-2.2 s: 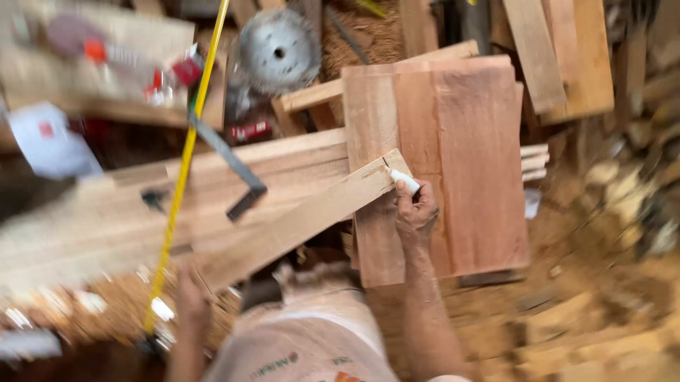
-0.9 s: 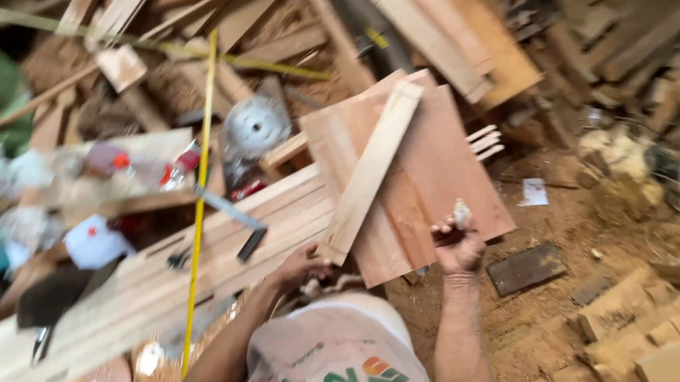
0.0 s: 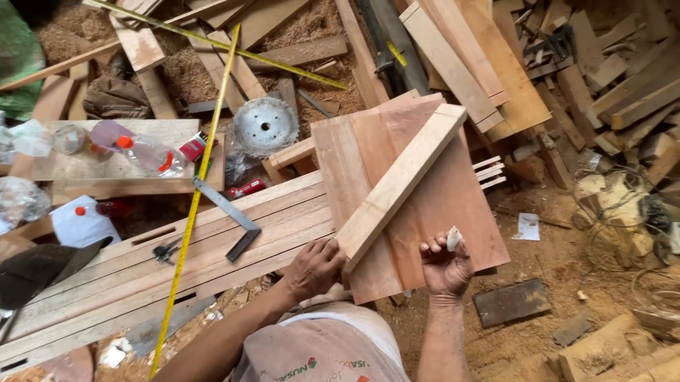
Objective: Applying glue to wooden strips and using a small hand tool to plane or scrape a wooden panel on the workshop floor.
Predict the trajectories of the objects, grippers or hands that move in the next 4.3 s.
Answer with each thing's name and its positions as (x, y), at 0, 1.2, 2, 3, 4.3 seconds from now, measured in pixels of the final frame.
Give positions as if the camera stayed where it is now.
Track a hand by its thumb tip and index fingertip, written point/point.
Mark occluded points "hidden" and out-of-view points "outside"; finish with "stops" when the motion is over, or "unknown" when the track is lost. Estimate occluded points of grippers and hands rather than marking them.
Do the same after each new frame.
pale wooden strip with scored ends: (402, 187) (360, 177) (349, 172) (351, 171) (315, 221)
small white glue bottle: (454, 239) (402, 235) (320, 240) (329, 225) (394, 150)
left hand: (339, 268)/(342, 257) (296, 239)/(318, 250) (264, 246)/(297, 252) (289, 249)/(301, 248) (255, 296)/(255, 281)
right hand: (465, 241)/(452, 237) (408, 235)/(406, 236) (314, 239)/(319, 236) (323, 224)/(330, 225) (394, 153)/(395, 154)

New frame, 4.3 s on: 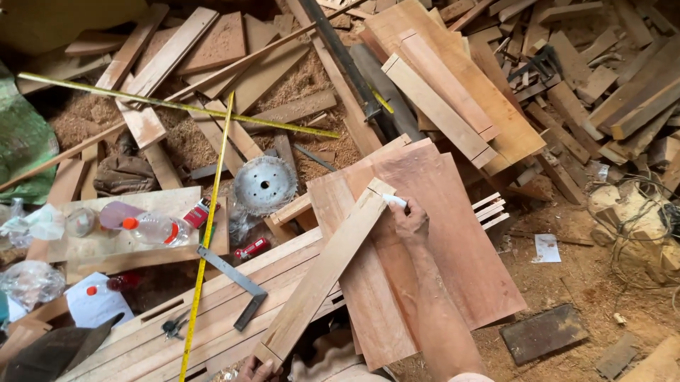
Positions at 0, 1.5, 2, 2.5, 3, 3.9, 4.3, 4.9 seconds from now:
pale wooden strip with scored ends: (324, 273) (329, 268) (330, 267) (329, 269) (330, 269) (329, 270) (325, 262) (279, 258)
small white glue bottle: (394, 202) (394, 208) (404, 208) (404, 208) (401, 206) (401, 207) (400, 206) (377, 233)
left hand: (269, 363)/(268, 345) (273, 359)/(271, 346) (273, 357)/(273, 343) (273, 357)/(274, 345) (275, 358)/(275, 348) (274, 359)/(274, 345) (264, 342)/(266, 340) (192, 303)/(210, 295)
right hand: (394, 205)/(396, 205) (392, 210)/(393, 210) (403, 211)/(408, 212) (402, 210)/(406, 212) (399, 207)/(404, 209) (398, 209)/(404, 212) (402, 209)/(404, 211) (377, 243)/(369, 235)

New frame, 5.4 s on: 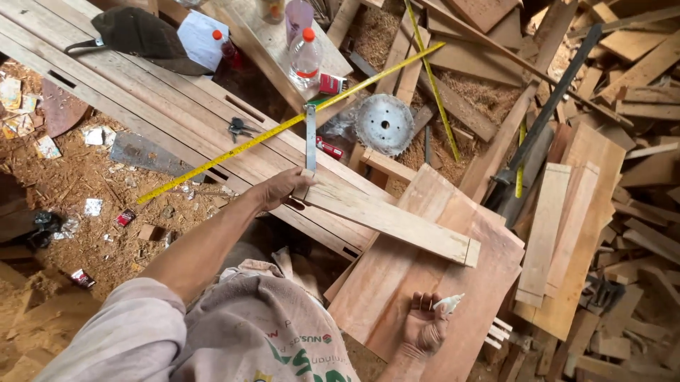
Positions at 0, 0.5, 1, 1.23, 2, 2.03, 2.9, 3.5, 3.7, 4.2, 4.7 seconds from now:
pale wooden strip with scored ends: (387, 219) (416, 243) (414, 243) (407, 230) (394, 212) stops
small white glue bottle: (448, 305) (460, 324) (463, 321) (462, 319) (460, 298) (459, 296) (478, 272) stops
left hand: (315, 182)/(314, 181) (337, 243)/(341, 215) (335, 234)/(338, 225) (328, 215)/(327, 209) (329, 179)/(334, 169) (330, 178)/(334, 168) (330, 175)/(335, 169) stops
right hand: (444, 305)/(440, 296) (456, 326)/(462, 325) (461, 325)/(461, 319) (460, 324)/(461, 320) (457, 300)/(456, 299) (458, 297)/(457, 296) (477, 270)/(476, 276) stops

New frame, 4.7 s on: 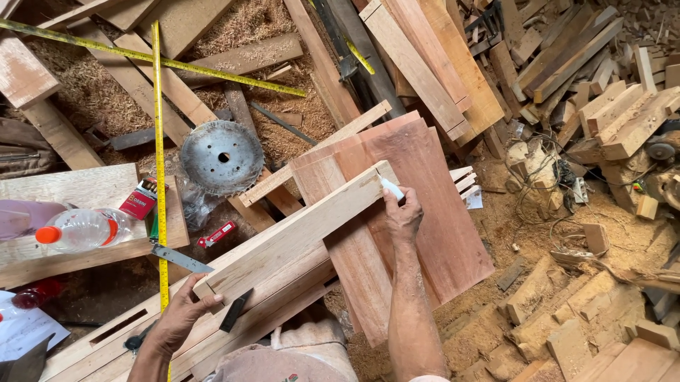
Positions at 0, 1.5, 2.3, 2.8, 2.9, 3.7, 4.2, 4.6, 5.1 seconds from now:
pale wooden strip with scored ends: (294, 232) (296, 233) (306, 231) (309, 233) (308, 233) (300, 227) (295, 232) stops
small white glue bottle: (391, 189) (384, 192) (417, 207) (414, 204) (411, 204) (385, 211) (344, 251) (320, 258) (276, 281)
left hand: (221, 299)/(218, 276) (222, 299)/(219, 278) (230, 296)/(227, 279) (235, 296)/(230, 280) (234, 297)/(229, 280) (211, 302)/(206, 275) (211, 316)/(216, 275) (218, 321)/(212, 280) (228, 320)/(221, 283)
right hand: (387, 191)/(395, 193) (381, 193)/(388, 197) (413, 209)/(416, 212) (409, 205)/(415, 208) (407, 206)/(412, 208) (388, 213)/(388, 214) (349, 251)/(346, 254) (324, 260)/(324, 257) (271, 285)/(278, 276)

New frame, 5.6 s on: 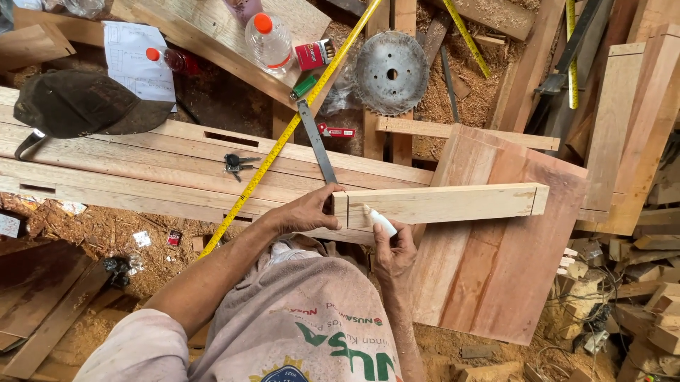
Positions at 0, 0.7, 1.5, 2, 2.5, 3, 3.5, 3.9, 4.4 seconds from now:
pale wooden strip with scored ends: (440, 204) (441, 205) (441, 205) (442, 208) (443, 205) (431, 199) (438, 189) (461, 103) (497, 23)
small white glue bottle: (381, 222) (382, 223) (371, 225) (370, 227) (378, 222) (439, 243) (482, 268) (475, 274) (461, 271)
left hand: (338, 226)/(347, 195) (340, 229)/(348, 196) (338, 229)/(347, 196) (339, 231)/(347, 197) (345, 229)/(349, 198) (338, 209)/(345, 189) (344, 176)/(339, 173) (369, 134)/(374, 123) (442, 142)/(439, 140)
right hand: (377, 224)/(384, 223) (378, 225)/(385, 225) (366, 228)/(374, 226) (366, 230)/(373, 228) (374, 226)/(380, 225) (434, 248)/(438, 239) (476, 274)/(481, 264) (475, 280)/(476, 274) (459, 275)/(464, 269)

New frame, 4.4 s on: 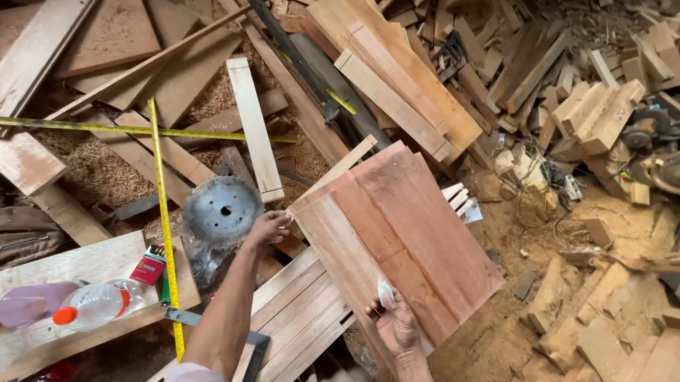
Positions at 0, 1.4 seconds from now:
small white glue bottle: (386, 294) (196, 343)
left hand: (288, 217)/(288, 214) (201, 342)/(205, 329)
right hand: (386, 299)/(387, 290) (242, 341)/(245, 322)

